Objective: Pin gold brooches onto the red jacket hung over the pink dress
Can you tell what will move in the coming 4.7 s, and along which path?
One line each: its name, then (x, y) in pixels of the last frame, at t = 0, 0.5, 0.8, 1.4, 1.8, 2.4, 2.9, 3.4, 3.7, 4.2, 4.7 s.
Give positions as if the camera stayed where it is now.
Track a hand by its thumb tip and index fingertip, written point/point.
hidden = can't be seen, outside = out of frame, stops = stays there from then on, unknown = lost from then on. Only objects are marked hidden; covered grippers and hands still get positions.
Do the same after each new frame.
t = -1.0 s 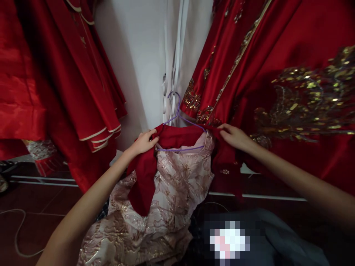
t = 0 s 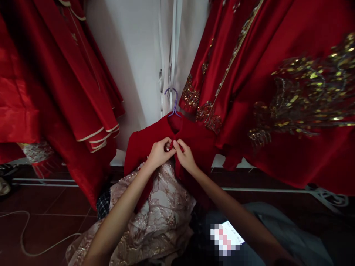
red jacket: (172, 144) (170, 145) (170, 146) (171, 145) (172, 145) (172, 145) (171, 148) (171, 149) (170, 154) (172, 151) (171, 155)
left hand: (172, 149)/(171, 147) (169, 154)/(167, 149) (167, 155)/(168, 150) (171, 154)/(172, 152) (171, 154)/(173, 153) (173, 156)/(174, 157) (161, 168)/(164, 155) (147, 169)/(146, 171) (177, 185)/(169, 187) (177, 167)/(177, 165) (160, 160)/(164, 162)
right hand: (176, 143)/(178, 150) (176, 151)/(174, 148) (173, 154)/(173, 150) (175, 151)/(174, 147) (175, 152)/(175, 147) (176, 154)/(175, 148) (180, 154)/(182, 149) (179, 175)/(177, 167) (179, 175)/(176, 165) (206, 163)/(212, 163) (163, 174)/(163, 165)

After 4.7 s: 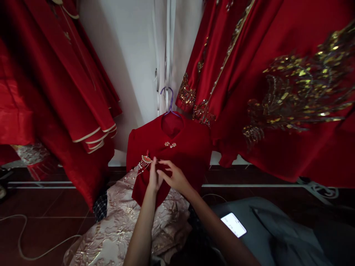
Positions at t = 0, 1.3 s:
left hand: (157, 159)/(162, 161) (150, 160)/(147, 155)
right hand: (160, 173)/(160, 163) (156, 157)/(155, 154)

